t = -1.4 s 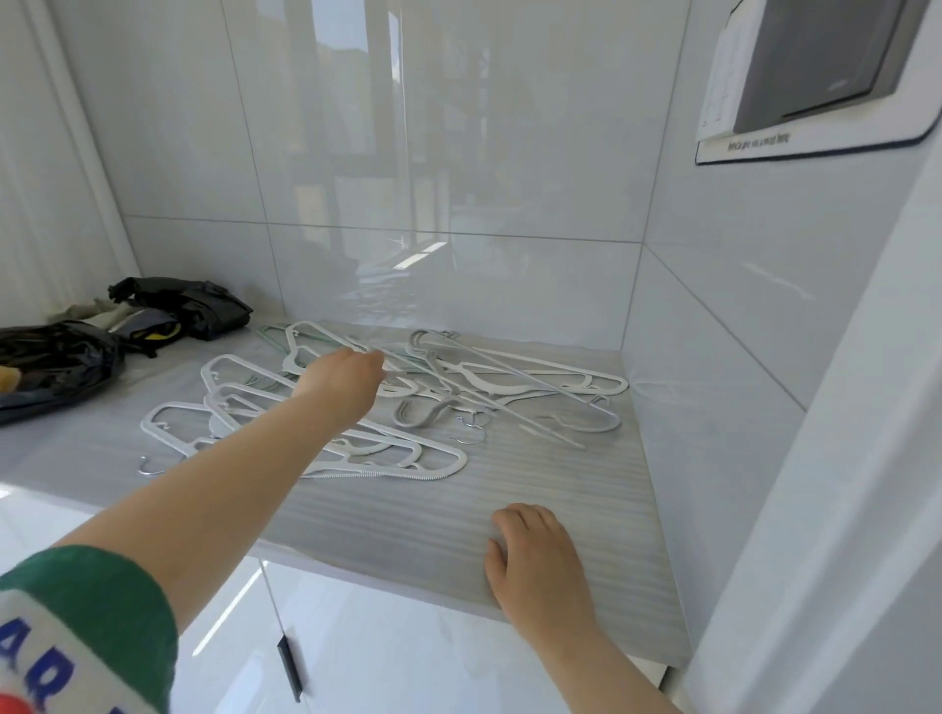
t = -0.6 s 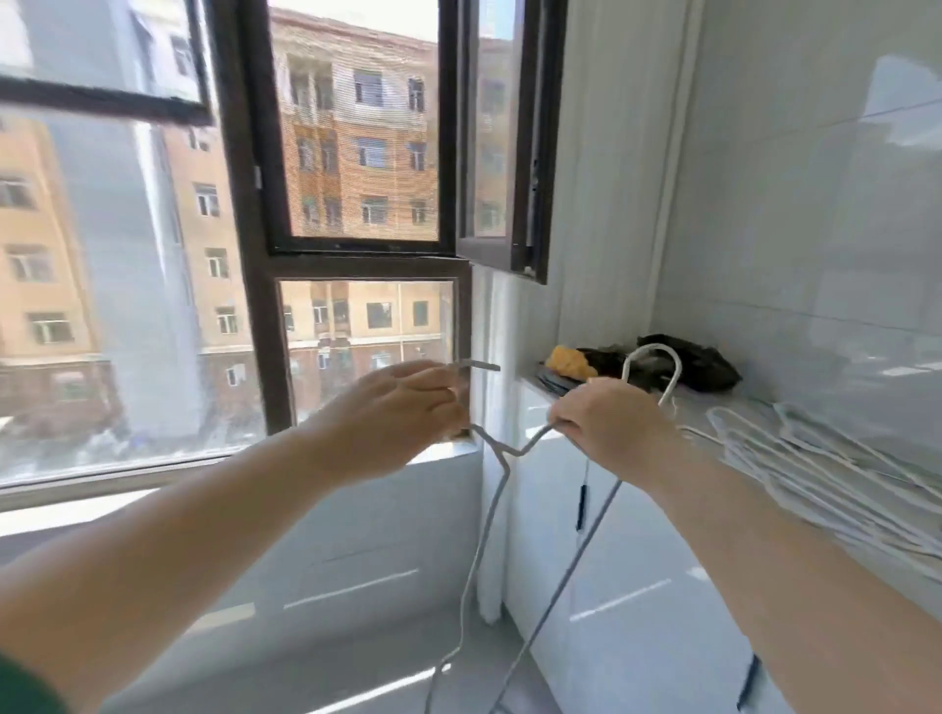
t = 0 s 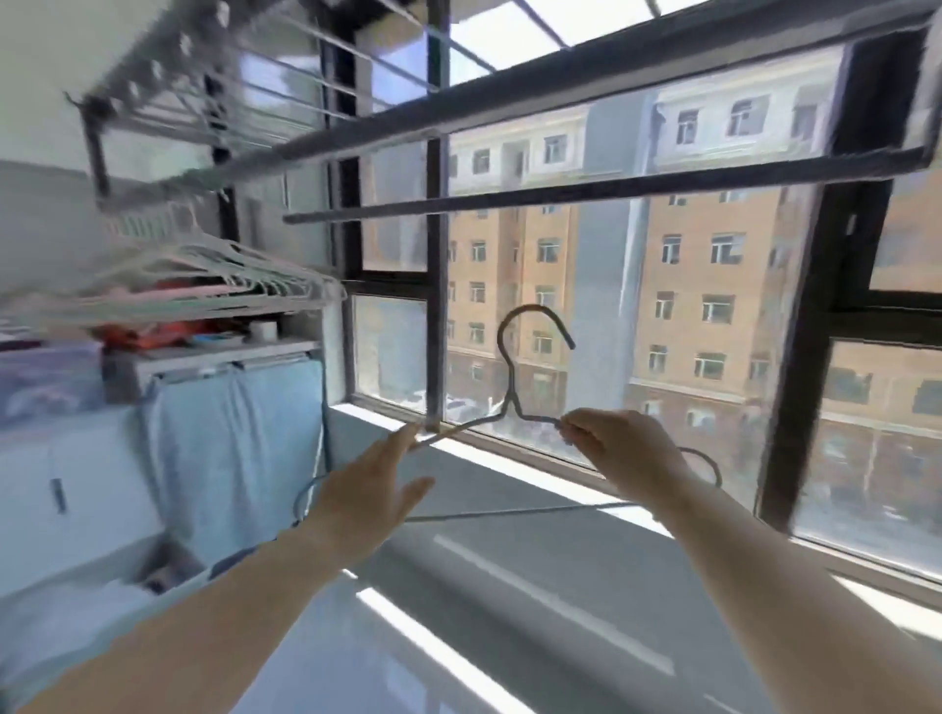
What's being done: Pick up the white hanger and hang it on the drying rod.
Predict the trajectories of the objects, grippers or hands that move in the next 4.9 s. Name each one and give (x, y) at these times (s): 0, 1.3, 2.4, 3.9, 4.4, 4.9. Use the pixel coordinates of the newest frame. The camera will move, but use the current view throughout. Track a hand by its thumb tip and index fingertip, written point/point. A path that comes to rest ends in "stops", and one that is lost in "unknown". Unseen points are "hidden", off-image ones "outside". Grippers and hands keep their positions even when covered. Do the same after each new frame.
thin grey-white wire hanger: (508, 465) (194, 277) (179, 279) hidden hidden hidden
left hand: (444, 462)/(427, 406) (101, 241)/(117, 238) (146, 253)/(151, 227) outside unknown
right hand: (557, 416)/(555, 420) (232, 169)/(233, 142) (262, 197)/(255, 170) unknown

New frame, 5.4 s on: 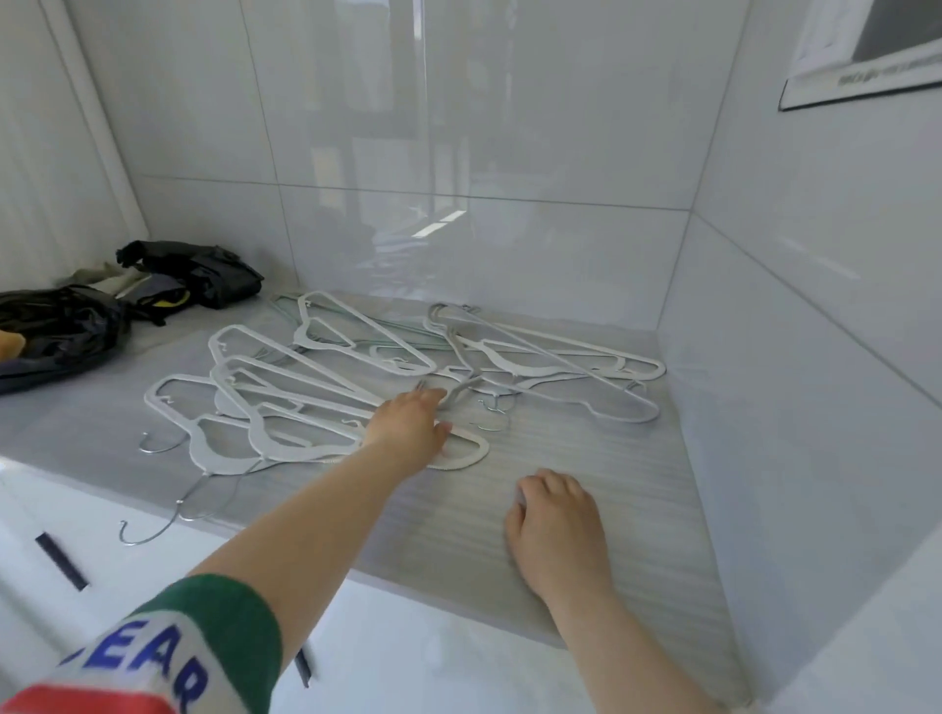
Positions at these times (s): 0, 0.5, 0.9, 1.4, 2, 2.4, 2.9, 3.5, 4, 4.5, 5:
thin grey-white wire hanger: (542, 375) (545, 373) (475, 362) (257, 424) hidden hidden hidden hidden hidden hidden hidden
left hand: (446, 413)/(441, 381) (434, 382)/(431, 386) (363, 315)/(356, 325) (26, 302)/(60, 356) unknown
right hand: (513, 512)/(511, 530) (514, 504)/(511, 517) (519, 506)/(510, 517) (329, 457)/(295, 434) unknown

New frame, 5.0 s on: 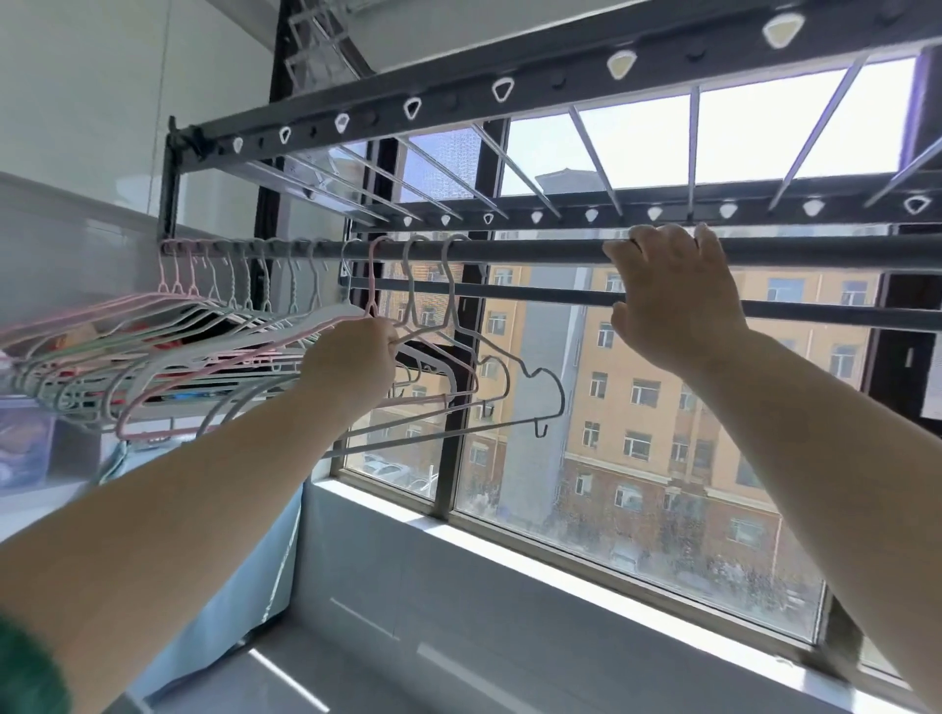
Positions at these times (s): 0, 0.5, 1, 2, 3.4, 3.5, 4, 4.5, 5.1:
thin grey-white wire hanger: (437, 386) (415, 381) stops
left hand: (384, 331)/(392, 328) (472, 348)/(474, 325) (930, 580)/outside unknown
right hand: (617, 292)/(610, 241) (646, 328)/(634, 289) outside unknown

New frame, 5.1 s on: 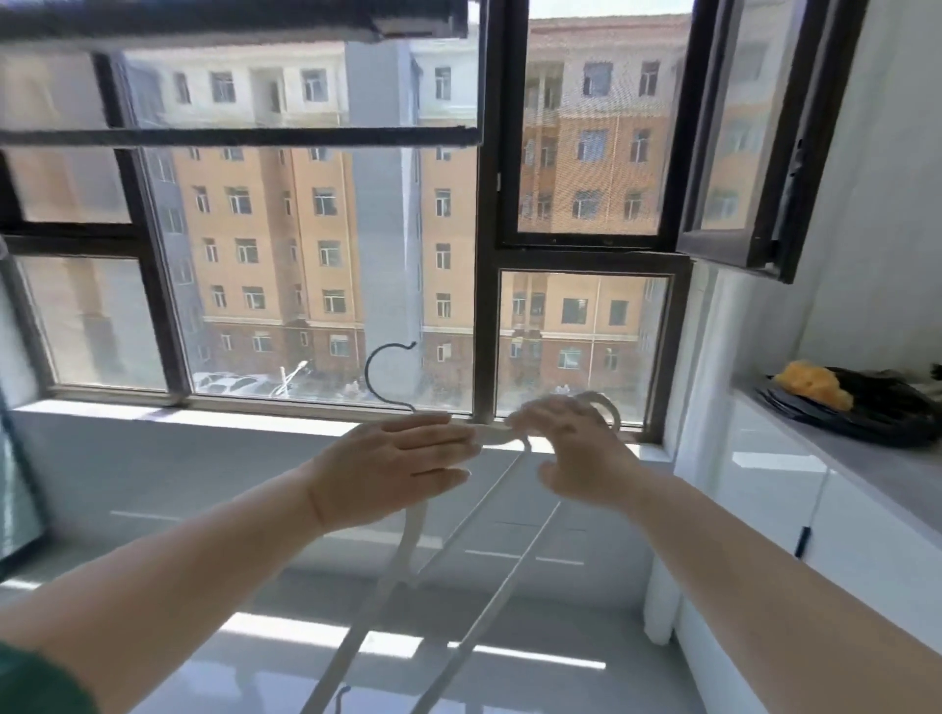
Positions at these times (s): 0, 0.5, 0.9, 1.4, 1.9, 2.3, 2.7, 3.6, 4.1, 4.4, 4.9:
white plastic hanger with metal hook: (464, 545) (80, 429) outside outside outside outside outside outside stops
left hand: (452, 450)/(458, 466) outside outside outside outside outside outside outside (518, 429)/(531, 441) (774, 572)/(792, 581) outside
right hand: (537, 449)/(498, 428) (219, 343)/(184, 357) outside outside outside (1, 110)/outside (4, 116)/outside (78, 176)/(45, 135) (644, 440)/(631, 423) outside outside

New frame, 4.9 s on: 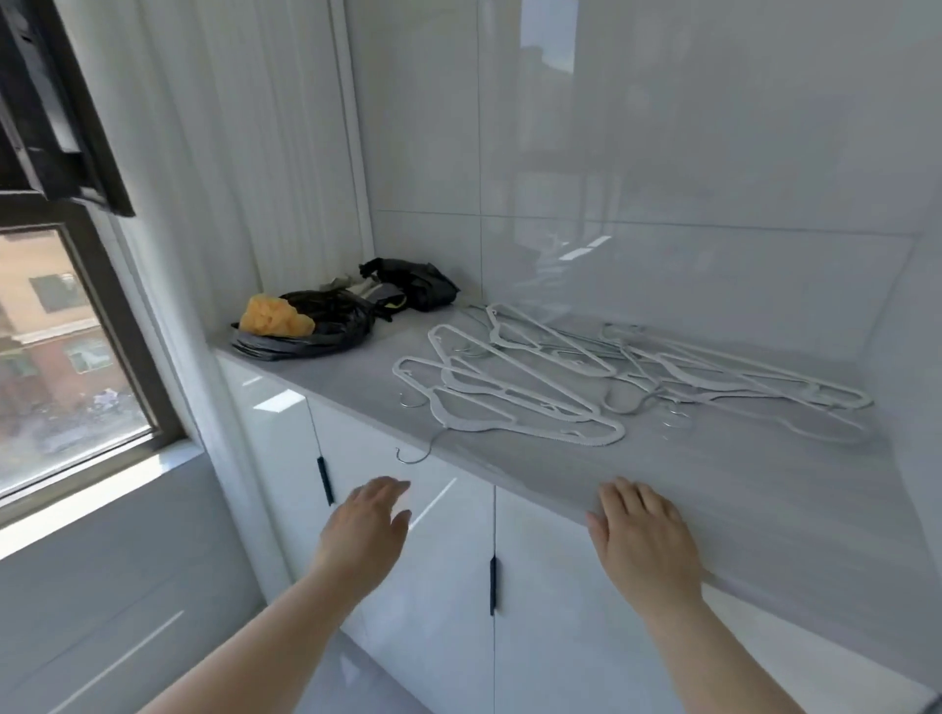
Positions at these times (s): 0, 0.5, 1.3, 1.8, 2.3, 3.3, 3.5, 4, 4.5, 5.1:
white plastic hanger with metal hook: (497, 408) (492, 409) (303, 649) hidden hidden hidden hidden hidden hidden hidden
left hand: (406, 492)/(408, 459) (424, 451)/(415, 450) (83, 627)/(113, 632) unknown
right hand: (593, 520)/(609, 534) (587, 484)/(605, 521) (453, 489)/(428, 444) unknown

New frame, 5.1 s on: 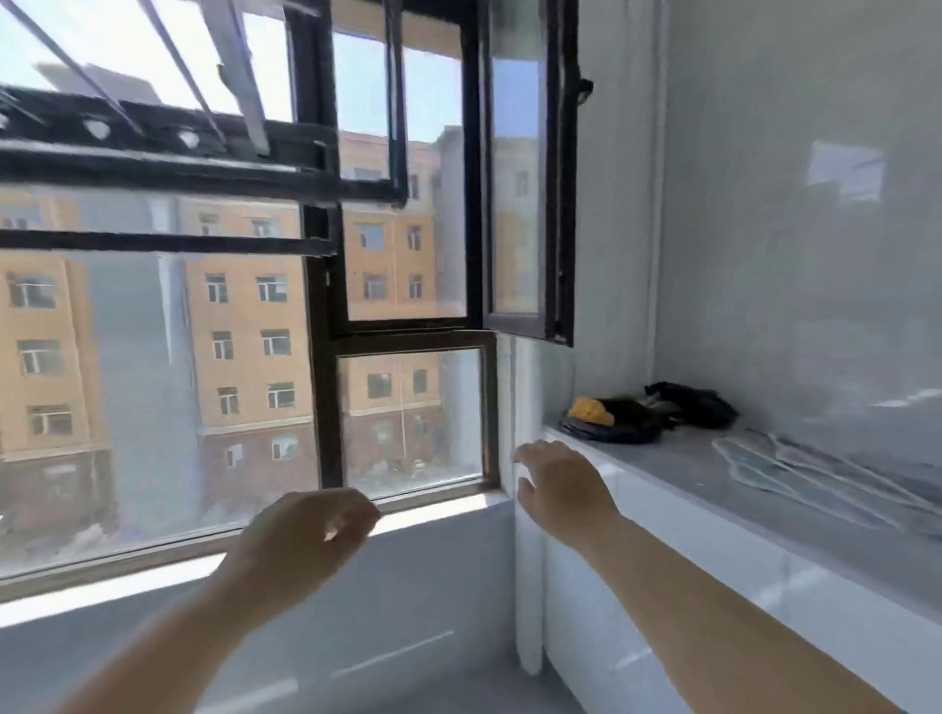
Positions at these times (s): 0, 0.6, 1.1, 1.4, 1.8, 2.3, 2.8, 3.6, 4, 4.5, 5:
thin grey-white wire hanger: hidden outside outside outside outside outside outside (750, 524) (627, 487) (118, 540) hidden
left hand: (376, 510)/(384, 537) (768, 592)/(777, 603) (828, 531)/(830, 525) (926, 536)/(927, 516) (933, 518)/(938, 530) (924, 466)/(916, 480) (936, 419)/(939, 425) (757, 448)/(750, 396) (556, 497)/(558, 490) outside unknown
right hand: (523, 470)/(512, 454) outside outside outside outside outside outside (777, 453)/(776, 472) (624, 420)/(615, 430) (200, 423)/(195, 419) outside

